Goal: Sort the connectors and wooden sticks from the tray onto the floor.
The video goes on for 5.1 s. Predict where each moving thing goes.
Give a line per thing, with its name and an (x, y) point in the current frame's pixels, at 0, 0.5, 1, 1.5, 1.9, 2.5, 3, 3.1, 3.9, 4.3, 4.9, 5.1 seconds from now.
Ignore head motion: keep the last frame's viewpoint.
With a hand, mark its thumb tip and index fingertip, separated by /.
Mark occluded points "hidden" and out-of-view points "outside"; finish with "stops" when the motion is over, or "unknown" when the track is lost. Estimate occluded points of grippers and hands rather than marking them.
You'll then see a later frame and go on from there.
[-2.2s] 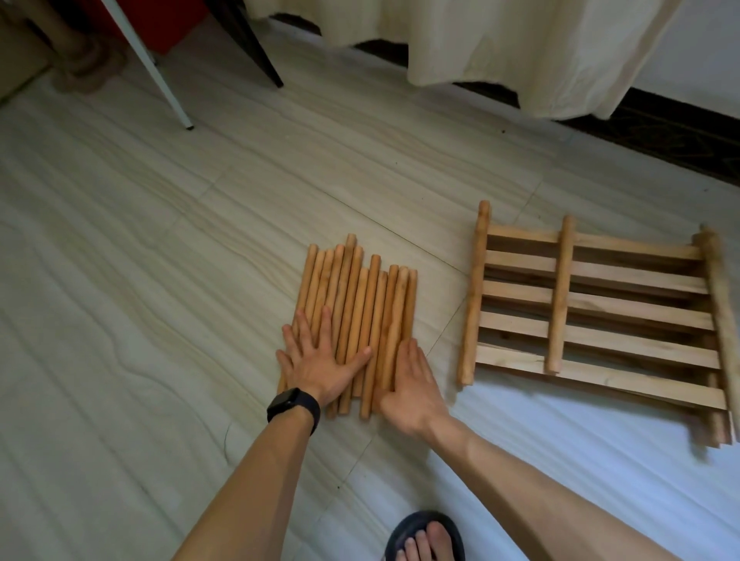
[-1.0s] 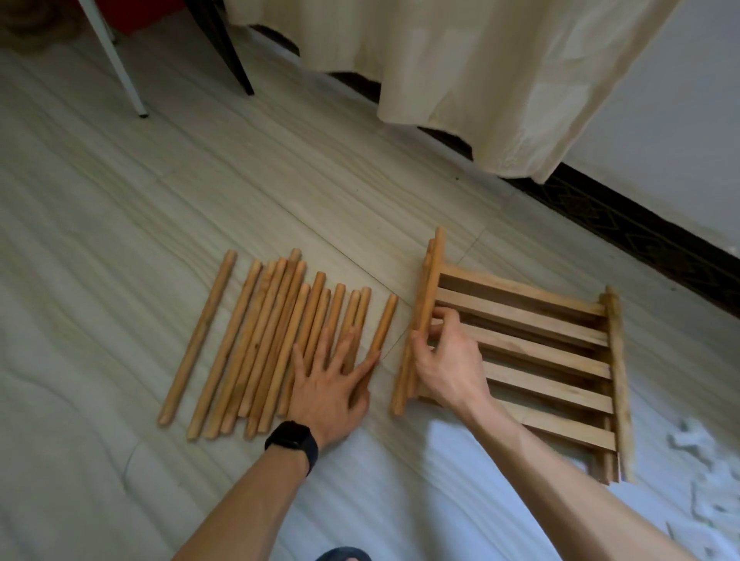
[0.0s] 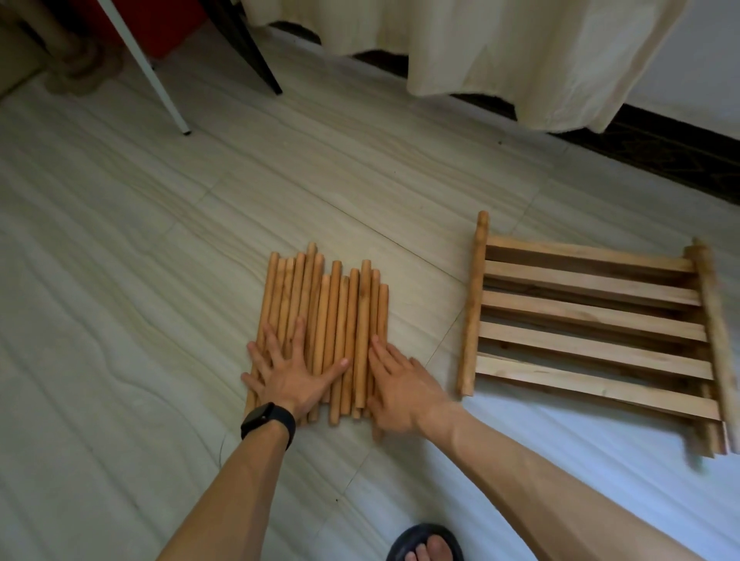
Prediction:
slatted wooden panel: (592, 318) (592, 318) (592, 318) (597, 314) (595, 265) (607, 234) (564, 417) (567, 415) (552, 418) (567, 429) (578, 425) (578, 425)
stack of slatted wooden panels: (590, 334) (590, 334) (590, 334) (594, 329) (586, 280) (596, 247) (596, 234) stops
left hand: (349, 359)/(296, 316) (363, 366)/(301, 323) (360, 364)/(304, 320) (482, 351)/(455, 345) (476, 300)/(464, 300) (495, 266)/(489, 257) (454, 461)/(444, 441) (457, 449)/(443, 424) (452, 422)/(436, 380) (409, 391)/(391, 354) (251, 378)/(239, 366) (258, 380)/(246, 375)
right hand: (366, 393)/(369, 338) (364, 382)/(371, 334) (377, 378)/(367, 321) (703, 394)/outside (716, 352)/(689, 355) (737, 319)/(723, 326) (703, 544)/(704, 524) (708, 541)/(718, 506) (629, 501)/(653, 448) (559, 465)/(542, 402) (441, 441)/(445, 385) (447, 450)/(451, 390)

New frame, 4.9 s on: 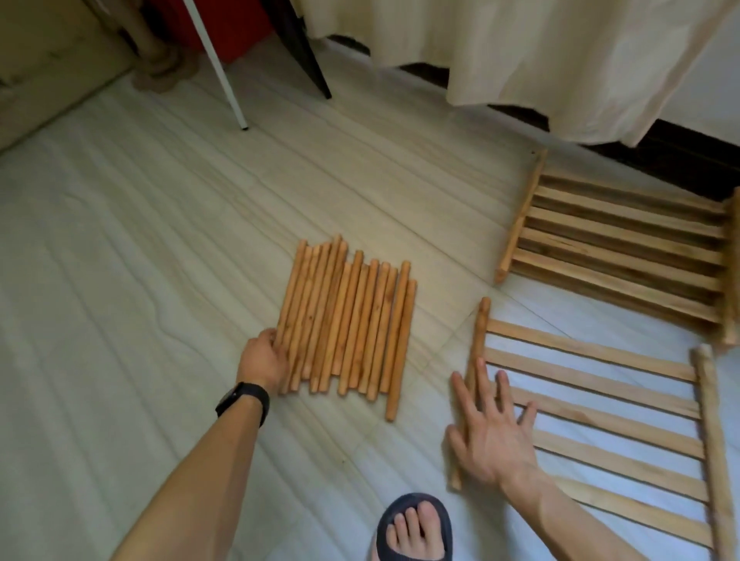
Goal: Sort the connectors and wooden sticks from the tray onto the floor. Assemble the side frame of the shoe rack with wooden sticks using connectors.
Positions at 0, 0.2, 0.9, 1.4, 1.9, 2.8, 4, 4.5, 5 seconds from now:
round wooden stick: (287, 310) (285, 314) (506, 271) (730, 390) (665, 386) (602, 172) (686, 148) outside outside
left hand: (280, 344)/(270, 334) (286, 348)/(275, 344) (543, 328)/(537, 316) outside (713, 412)/(692, 409) outside/(739, 166) outside unknown
right hand: (447, 421)/(456, 370) (452, 430)/(461, 375) (576, 307)/(552, 339) outside outside unknown

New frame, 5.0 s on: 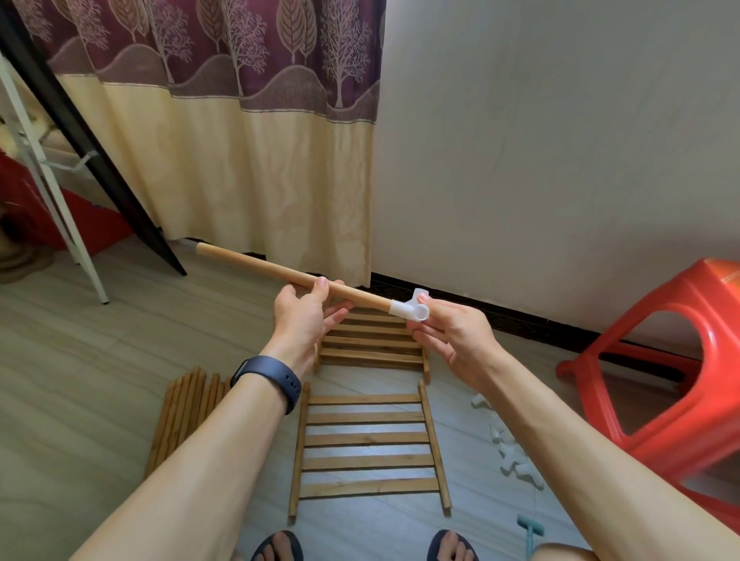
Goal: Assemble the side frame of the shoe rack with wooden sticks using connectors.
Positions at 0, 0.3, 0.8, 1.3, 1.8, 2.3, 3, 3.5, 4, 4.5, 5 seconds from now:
round wooden stick: (297, 278) (303, 286) (333, 328) (371, 412) (369, 333) (349, 343) (352, 391) (345, 374) (302, 315) (262, 312) (272, 316)
white plastic three-way connector: (412, 308) (417, 312) (414, 379) (441, 449) (413, 410) (381, 457) (296, 527) (307, 503) (399, 357) (370, 314) (373, 309)
white plastic three-way connector: hidden hidden hidden (510, 452) (436, 376) (379, 237) (402, 283) (385, 267) (197, 260) (130, 304) (150, 320)
left hand: (322, 280)/(321, 280) (327, 288)/(325, 288) (355, 338)/(351, 338) (385, 419)/(381, 423) (379, 328)/(373, 322) (361, 325)/(358, 320) (366, 382)/(370, 364) (360, 362)/(361, 336) (302, 304)/(288, 302) (260, 305)/(251, 307) (223, 305)/(231, 315)
right hand: (419, 295)/(413, 302) (419, 302)/(415, 307) (502, 458)/(501, 455) (494, 453)/(509, 446) (435, 371)/(434, 376) (386, 233)/(378, 241) (405, 269)/(404, 281) (390, 257)/(387, 266) (381, 270)/(385, 286) (360, 296)/(355, 310) (367, 278)/(365, 304)

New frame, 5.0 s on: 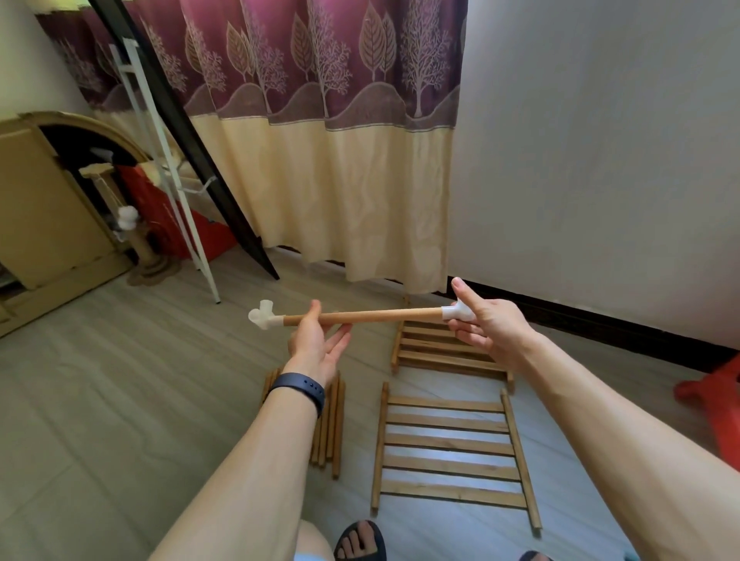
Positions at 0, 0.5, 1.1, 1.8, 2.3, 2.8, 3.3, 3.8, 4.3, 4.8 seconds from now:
round wooden stick: (363, 316) (389, 330) (394, 323) (404, 329) (401, 332) (380, 330) (390, 340) (392, 339) (386, 333) (393, 325)
white plastic three-way connector: (460, 311) (481, 320) (488, 314) (507, 323) (497, 328) (517, 332) (508, 329) (499, 339) (486, 335) (488, 317)
white plastic three-way connector: (265, 316) (296, 333) (303, 328) (308, 324) (309, 326) (285, 333) (298, 333) (297, 333) (292, 335) (302, 322)
left hand: (321, 304)/(327, 314) (284, 317)/(292, 327) (291, 311)/(303, 325) (293, 307)/(305, 321) (295, 307)/(307, 319) (270, 315)/(281, 332) (282, 313)/(289, 332) (281, 313)/(288, 332) (276, 314)/(284, 332) (287, 302)/(294, 321)
right hand: (454, 280)/(450, 306) (477, 304)/(474, 320) (491, 320)/(489, 308) (499, 316)/(496, 328) (497, 308)/(493, 336) (502, 333)/(503, 323) (509, 308)/(500, 334) (493, 332)/(492, 327) (492, 326)/(489, 321) (494, 312)/(489, 313)

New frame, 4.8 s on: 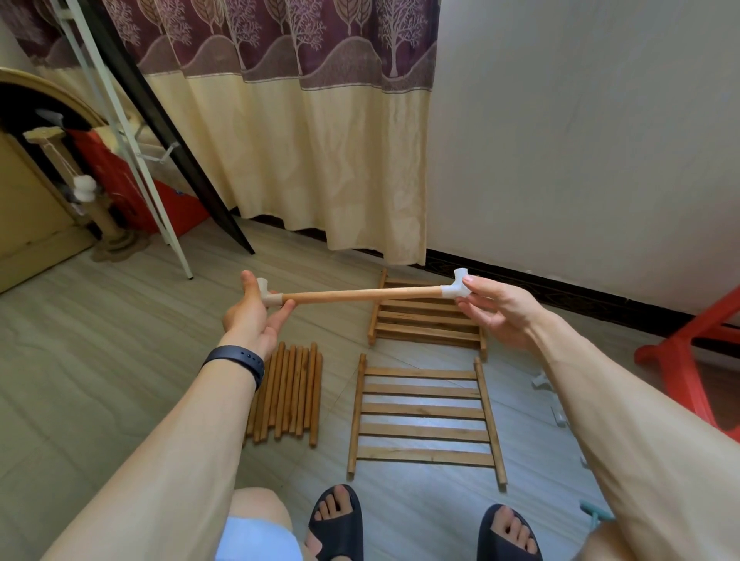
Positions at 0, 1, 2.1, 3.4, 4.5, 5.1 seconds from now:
round wooden stick: (362, 295) (421, 398) (426, 492) (422, 485) (417, 483) (416, 477)
white plastic three-way connector: (457, 286) (507, 402) (500, 492) (496, 484) (491, 490) (491, 483)
white plastic three-way connector: (268, 294) (336, 386) (355, 483) (355, 477) (350, 469) (349, 462)
left hand: (250, 273)/(260, 293) (339, 374)/(340, 392) (352, 471)/(348, 475) (355, 454)/(343, 462) (349, 444)/(345, 454) (351, 451)/(343, 447)
right hand: (462, 280)/(459, 281) (509, 400)/(505, 407) (505, 489)/(500, 488) (495, 481)/(498, 481) (495, 481)/(503, 493) (492, 479)/(498, 486)

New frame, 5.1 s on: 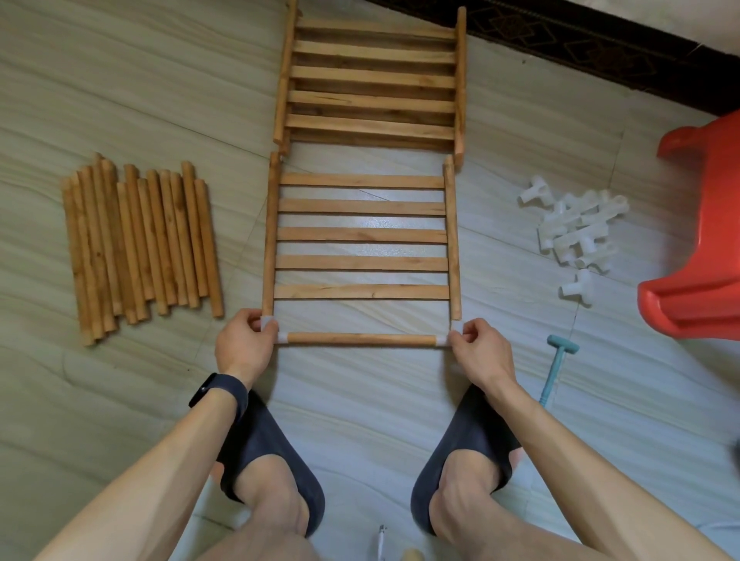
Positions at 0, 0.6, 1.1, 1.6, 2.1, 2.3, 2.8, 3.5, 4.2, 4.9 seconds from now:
round wooden stick: (361, 339) (361, 322) (378, 320) (339, 328) (343, 326) (396, 320) (360, 330) (359, 318) (372, 328) (402, 317)
slatted wooden panel: (362, 235) (357, 221) (355, 215) (360, 215) (361, 222) (365, 221) (353, 231) (348, 216) (345, 220) (357, 215)
white plastic three-way connector: (452, 334) (452, 315) (446, 314) (447, 318) (450, 313) (455, 313) (449, 317) (449, 304) (455, 302) (469, 294)
white plastic three-way connector: (273, 332) (274, 315) (271, 320) (269, 325) (271, 327) (273, 317) (270, 336) (274, 325) (285, 344) (305, 338)
left hand: (273, 320)/(262, 314) (277, 312)/(259, 302) (382, 309)/(392, 272) (441, 327)/(434, 264) (434, 324)/(438, 269) (403, 315)/(420, 271) (269, 360)/(245, 297) (275, 297)/(267, 292) (275, 321)/(292, 319) (288, 311)/(310, 315)
right hand: (454, 331)/(459, 336) (456, 321)/(454, 328) (444, 318)/(446, 311) (443, 323)/(450, 303) (447, 316)/(457, 301) (448, 315)/(463, 303) (358, 345)/(366, 280) (380, 327)/(369, 273) (386, 336)/(371, 277) (353, 334)/(347, 277)

